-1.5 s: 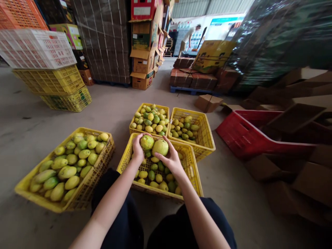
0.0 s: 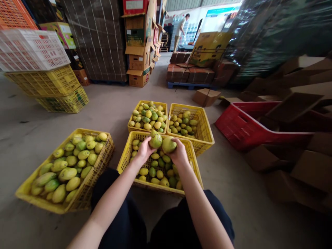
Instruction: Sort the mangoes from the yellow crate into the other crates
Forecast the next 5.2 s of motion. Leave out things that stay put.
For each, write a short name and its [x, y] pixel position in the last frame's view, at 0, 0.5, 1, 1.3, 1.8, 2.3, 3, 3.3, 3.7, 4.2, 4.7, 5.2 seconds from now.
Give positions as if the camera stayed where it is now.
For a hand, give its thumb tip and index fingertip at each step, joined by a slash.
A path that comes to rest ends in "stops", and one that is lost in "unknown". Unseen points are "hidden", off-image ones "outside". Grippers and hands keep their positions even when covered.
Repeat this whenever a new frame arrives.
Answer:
blemished green mango: [156, 141] [153, 145] [153, 142] [153, 141] [157, 141] [158, 139] [149, 143] [146, 145] [153, 148] [149, 151] [176, 145] [178, 148]
smooth yellow-green mango: [169, 145] [169, 147] [166, 144] [166, 143] [170, 142] [172, 141] [165, 146] [165, 144] [163, 139] [152, 137] [153, 144] [152, 148]
left hand: [151, 135]/[155, 133] [149, 135]/[153, 140] unknown
right hand: [172, 138]/[170, 139] [170, 136]/[161, 143] [170, 136]/[161, 140] [171, 137]/[161, 140] [174, 137]/[165, 138] [175, 136]/[166, 137] [167, 138]/[161, 138] [162, 143]/[164, 133] [162, 140]/[166, 129] [143, 160]/[148, 142] [186, 136]/[175, 135] [183, 139]/[177, 138]

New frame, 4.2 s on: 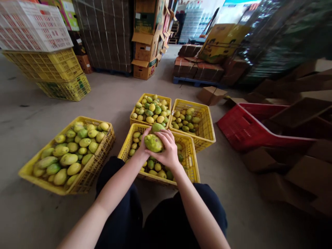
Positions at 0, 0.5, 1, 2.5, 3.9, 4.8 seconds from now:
blemished green mango: [154, 143] [181, 139] [183, 143] [179, 138] [179, 138] [172, 137]
smooth yellow-green mango: [158, 129] [157, 136] [157, 140] [157, 132] [155, 131] [153, 132]
right hand: [147, 151]/[153, 133] [192, 131]/[181, 129] [189, 133]/[183, 132] [186, 135]/[175, 131] [186, 130]/[176, 128] [176, 133]/[173, 128]

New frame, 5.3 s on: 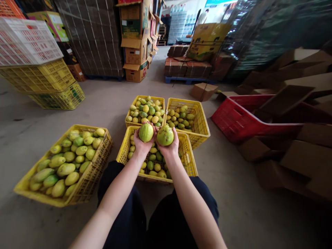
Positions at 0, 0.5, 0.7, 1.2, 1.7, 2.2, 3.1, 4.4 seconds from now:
smooth yellow-green mango: [146, 133] [147, 133] [146, 133] [146, 135] [148, 132] [154, 128] [149, 131] [151, 131]
left hand: [140, 128]/[143, 122] [141, 129]/[144, 123] [141, 129]/[143, 123] [141, 130]/[143, 125] [142, 128]/[145, 124] [149, 126]/[152, 119] [144, 127]/[149, 123] [144, 126]/[150, 125]
right hand: [172, 127]/[163, 126] [171, 128]/[165, 123] [172, 130]/[168, 124] [170, 131]/[167, 125] [170, 131]/[167, 126] [173, 127]/[172, 126] [179, 132]/[170, 126] [175, 130]/[171, 126]

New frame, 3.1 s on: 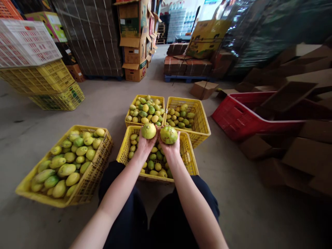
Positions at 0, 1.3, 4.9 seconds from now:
blemished green mango: [169, 135] [168, 132] [178, 130]
left hand: [144, 126]/[149, 123] [144, 126]/[150, 124] [132, 166]/[133, 164]
right hand: [179, 131]/[170, 126] [176, 130]/[171, 125] [184, 133]/[179, 130]

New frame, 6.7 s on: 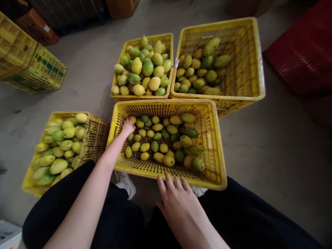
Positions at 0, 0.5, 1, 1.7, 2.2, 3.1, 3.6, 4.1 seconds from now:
large yellow mango: [132, 120] [133, 121] [149, 136] [217, 175] [281, 189] hidden hidden hidden
small yellow mango: hidden hidden hidden hidden hidden [126, 174] [118, 161] [112, 142]
left hand: [134, 126]/[131, 119] [134, 127]/[132, 118] [148, 134]/[146, 132] [143, 143]/[142, 142] [147, 142]/[143, 140] [116, 160]/[140, 155] [99, 138]/[126, 137] [104, 127]/[110, 130]
right hand: [160, 199]/[157, 175] [159, 195]/[157, 174] [156, 181]/[160, 156] [235, 149]/[213, 141] [315, 161]/[273, 150] [181, 192]/[173, 166] [166, 196]/[162, 171] [184, 169]/[163, 161]

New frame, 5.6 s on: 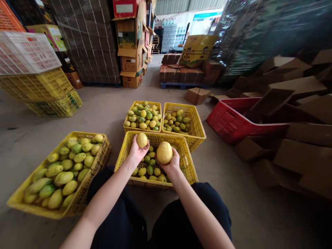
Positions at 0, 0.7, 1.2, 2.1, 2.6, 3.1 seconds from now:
large yellow mango: [164, 153] [165, 153] [166, 152] [165, 148] [165, 145] [164, 143]
small yellow mango: [142, 140] [144, 142] [144, 143] [145, 141] [146, 137] [150, 139]
left hand: [138, 135]/[142, 135] [141, 137]/[148, 137] [140, 136]/[145, 138] [139, 137]/[151, 141] [150, 138]/[144, 134] [155, 146]/[147, 134]
right hand: [170, 147]/[167, 147] [170, 149]/[166, 147] [171, 147]/[169, 146] [172, 143]/[163, 142] [166, 141]/[168, 139] [157, 148]/[170, 138]

